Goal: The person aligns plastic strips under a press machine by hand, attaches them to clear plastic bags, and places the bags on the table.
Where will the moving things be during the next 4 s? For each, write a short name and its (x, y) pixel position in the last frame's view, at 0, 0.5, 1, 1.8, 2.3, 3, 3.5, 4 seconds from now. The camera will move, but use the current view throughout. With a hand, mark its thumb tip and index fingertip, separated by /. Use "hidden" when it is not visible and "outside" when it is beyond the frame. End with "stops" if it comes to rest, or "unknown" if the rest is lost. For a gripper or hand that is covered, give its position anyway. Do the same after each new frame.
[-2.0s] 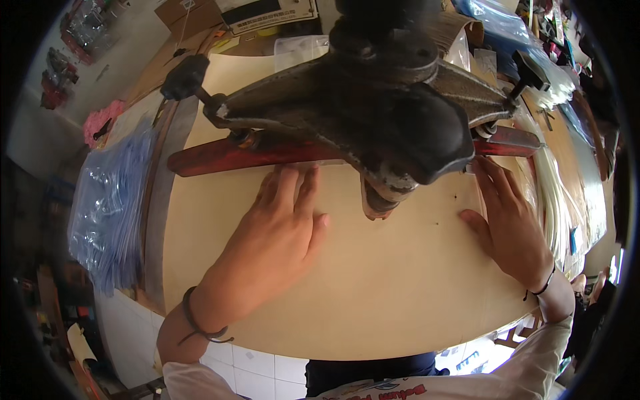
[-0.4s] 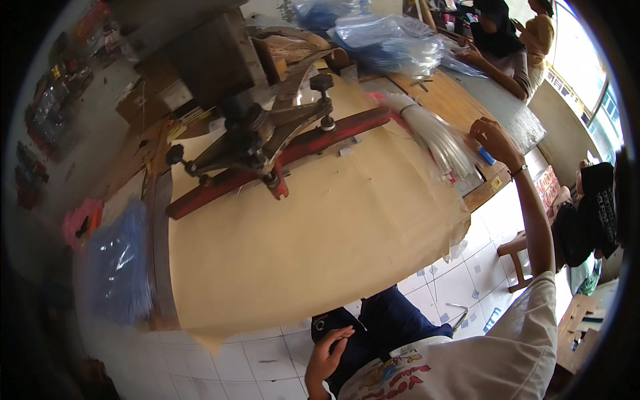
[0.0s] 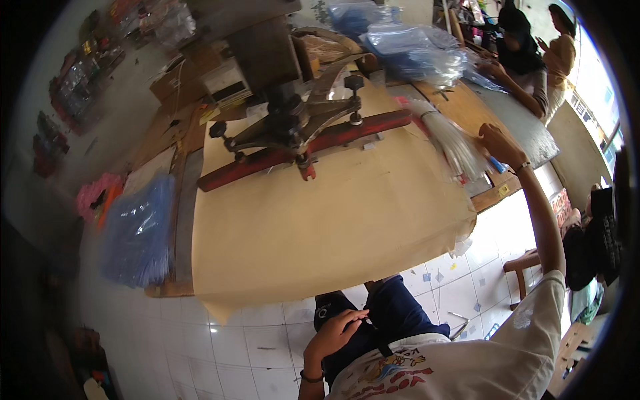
clear plastic strip: hidden hidden (454, 133) (370, 229) (335, 215) (331, 196) (329, 196) (324, 188)
left hand: (361, 322)/(367, 312) (386, 320)/(399, 308) (355, 250)/(361, 238) (367, 238)/(363, 236) (307, 223)/(307, 223) (287, 216)/(285, 219) (280, 214)/(286, 214) (268, 214)/(281, 205)
right hand: (481, 138)/(482, 138) (469, 132)/(468, 128) (459, 126)/(456, 120) (383, 231)/(378, 230) (365, 223)/(360, 210) (377, 183)/(374, 182) (374, 184)/(372, 182) (381, 181)/(367, 176)

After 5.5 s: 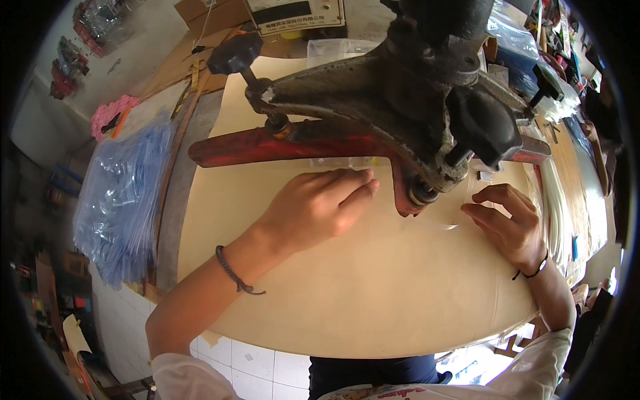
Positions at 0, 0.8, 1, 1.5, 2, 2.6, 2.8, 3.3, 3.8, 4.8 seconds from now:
clear plastic strip: (425, 223) (427, 198) (428, 197) (433, 199) (430, 201) (424, 201) stops
right hand: (475, 215)/(472, 205) (473, 191)/(472, 180) (472, 191)/(472, 181) (475, 193)/(474, 184) (476, 195)/(475, 185) (473, 196)/(475, 185) (472, 196)/(475, 188) (474, 193)/(474, 186) stops

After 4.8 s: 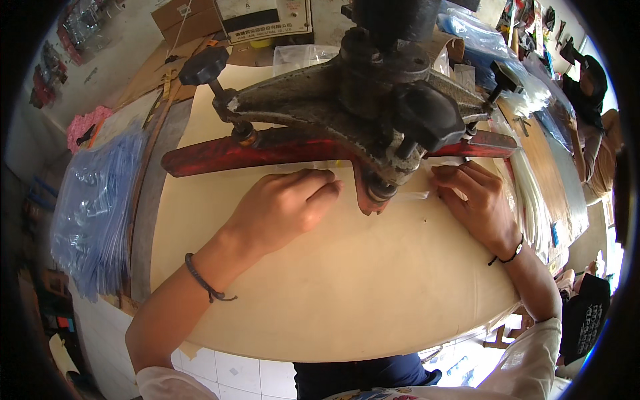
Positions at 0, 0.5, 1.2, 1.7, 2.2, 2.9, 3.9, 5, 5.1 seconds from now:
clear plastic strip: (392, 197) (391, 197) (387, 211) (381, 214) (392, 212) (379, 226) (386, 231) (392, 224) (393, 224)
left hand: (319, 196)/(329, 186) (316, 201)/(331, 189) (313, 210)/(286, 167) (317, 208)/(288, 167) (318, 212)/(296, 168) (297, 218)/(307, 199) (309, 209)/(324, 197) (318, 195)/(329, 189) (318, 196)/(328, 190)
right hand: (443, 187)/(444, 182) (443, 190)/(442, 180) (449, 196)/(455, 163) (452, 197)/(455, 166) (456, 196)/(460, 166) (448, 201)/(444, 190) (436, 207)/(431, 197) (437, 204)/(436, 196) (437, 204)/(437, 195)

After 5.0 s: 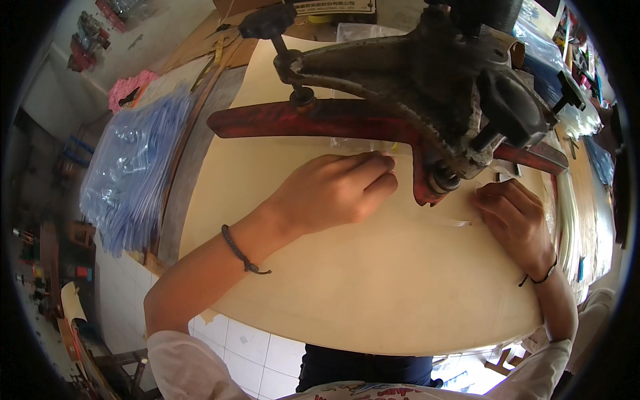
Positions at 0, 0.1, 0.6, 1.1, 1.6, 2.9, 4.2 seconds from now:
clear plastic strip: (438, 221) (438, 221) (437, 222) (441, 221) (446, 222) (442, 203) (450, 209)
left hand: (369, 179)/(381, 174) (369, 180)/(381, 175) (370, 180)/(381, 175) (386, 198)/(384, 158) (388, 202)/(379, 151) (374, 189)/(378, 152) (378, 246)/(375, 233)
right hand: (483, 209)/(484, 201) (483, 209)/(484, 201) (484, 209)/(484, 200) (485, 211)/(488, 203) (492, 204)/(493, 197) (485, 190)/(488, 182) (476, 275)/(477, 264)

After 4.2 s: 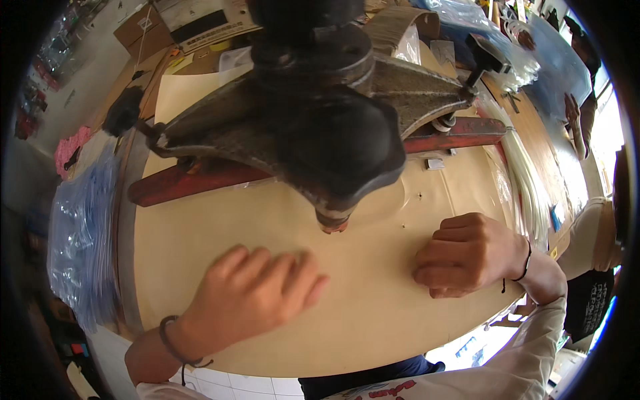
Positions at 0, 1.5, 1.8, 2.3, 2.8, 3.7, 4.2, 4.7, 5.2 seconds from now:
left hand: (311, 272)/(303, 260) (322, 324)/(278, 332) (321, 322)/(276, 332) (331, 346)/(314, 327) (263, 322)/(264, 315) (266, 320)/(268, 315) stops
right hand: (429, 271)/(426, 260) (439, 206)/(450, 155) (448, 222)/(455, 178) (447, 267)/(464, 246) (486, 278)/(477, 278) (494, 271)/(482, 273) stops

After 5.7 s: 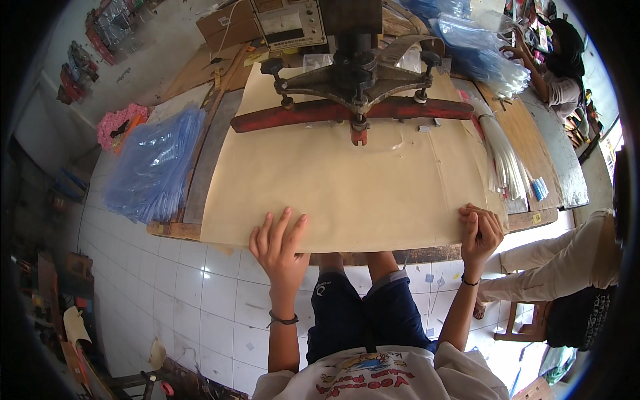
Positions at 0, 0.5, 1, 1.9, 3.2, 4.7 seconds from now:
left hand: (304, 235)/(305, 217) (304, 236)/(305, 217) (305, 236)/(304, 217) (306, 235)/(304, 216) (309, 233)/(307, 213) (318, 143)/(335, 125)
right hand: (474, 208)/(466, 216) (472, 208)/(466, 217) (472, 208)/(466, 216) (471, 209)/(465, 216) (468, 205)/(464, 205) (417, 133)/(407, 120)

